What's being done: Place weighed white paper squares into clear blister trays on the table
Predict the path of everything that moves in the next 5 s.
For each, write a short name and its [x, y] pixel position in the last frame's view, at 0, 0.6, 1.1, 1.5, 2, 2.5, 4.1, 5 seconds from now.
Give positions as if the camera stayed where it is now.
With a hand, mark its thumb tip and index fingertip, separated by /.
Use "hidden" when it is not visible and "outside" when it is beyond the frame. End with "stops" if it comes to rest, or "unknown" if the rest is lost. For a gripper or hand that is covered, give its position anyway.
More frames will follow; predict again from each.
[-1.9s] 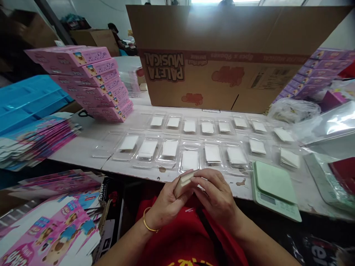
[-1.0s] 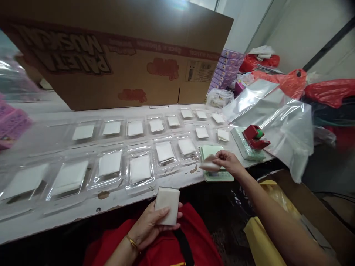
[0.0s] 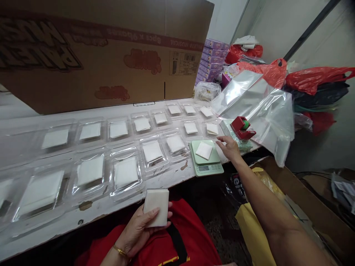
thick stack of white paper squares: [156, 208] [155, 203] [153, 206] [154, 205] [153, 205] [155, 205] [155, 210] [65, 251]
small batch of white paper squares: [204, 150] [204, 152] [203, 150] [203, 150] [204, 150] [204, 152] [204, 150] [102, 157]
left hand: [161, 207]/[163, 194] [159, 203]/[162, 192] [157, 205]/[158, 193] [158, 205]/[159, 192] [157, 204]/[159, 192] [159, 204]/[161, 192] [158, 208]/[163, 198] [60, 258]/[89, 236]
right hand: [218, 142]/[217, 139] [202, 149]/[201, 147] [203, 157]/[204, 157] [204, 156]/[204, 157] [207, 146]/[208, 142] [207, 146]/[208, 147] [204, 148]/[204, 140] [100, 152]/[102, 151]

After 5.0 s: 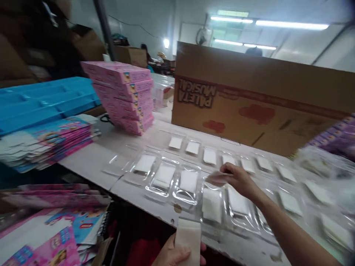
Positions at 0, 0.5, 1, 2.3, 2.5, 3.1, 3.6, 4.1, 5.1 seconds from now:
thick stack of white paper squares: [188, 242] [153, 224] [121, 207] outside outside [237, 253] outside outside outside
small batch of white paper squares: [217, 178] [158, 138] [162, 136] stops
right hand: [224, 176]/[225, 176] [157, 138]/[159, 135] [156, 145]/[156, 142] outside outside outside/[246, 265] [350, 262]/[349, 264] outside outside

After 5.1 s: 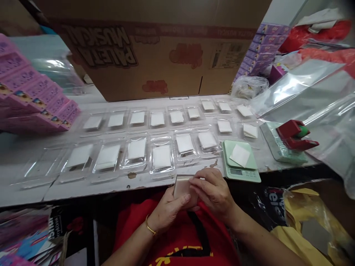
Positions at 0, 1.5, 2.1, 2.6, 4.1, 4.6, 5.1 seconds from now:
thick stack of white paper squares: [185, 190] [188, 191] [187, 191] [185, 191] [66, 248] hidden hidden
small batch of white paper squares: [240, 155] [240, 155] [240, 155] [241, 153] [48, 174] [42, 171] [42, 171]
left hand: [190, 195]/[194, 185] [192, 192]/[196, 187] [192, 192]/[191, 181] [189, 191]/[187, 181] [66, 256]/[95, 229] unknown
right hand: [197, 187]/[191, 182] [248, 149]/[248, 152] [259, 146]/[257, 144] [246, 148]/[246, 144] [36, 168]/[50, 161] [26, 170]/[25, 165] [120, 198]/[119, 199]

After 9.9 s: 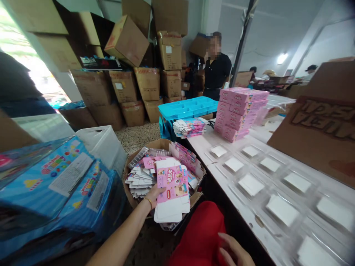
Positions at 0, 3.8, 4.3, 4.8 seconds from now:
bunch of flat pink and blue cartons: [172, 188] [176, 184] [170, 169] [157, 182]
left hand: [169, 188]/[170, 181] [163, 181]/[166, 176] [157, 183]/[153, 164] [140, 164]/[150, 163]
right hand: [224, 249]/[220, 236] [182, 178]/[181, 170] unknown

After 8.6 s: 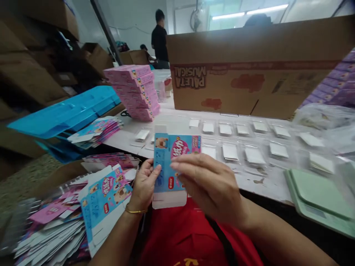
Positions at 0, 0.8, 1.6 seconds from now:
single pink and blue carton: [175, 166] [188, 185] [166, 192]
left hand: [161, 165]/[158, 159] [181, 205]/[180, 179] [155, 185]/[162, 180]
right hand: [185, 181]/[175, 166] [186, 195]/[182, 199] [172, 163]/[177, 169]

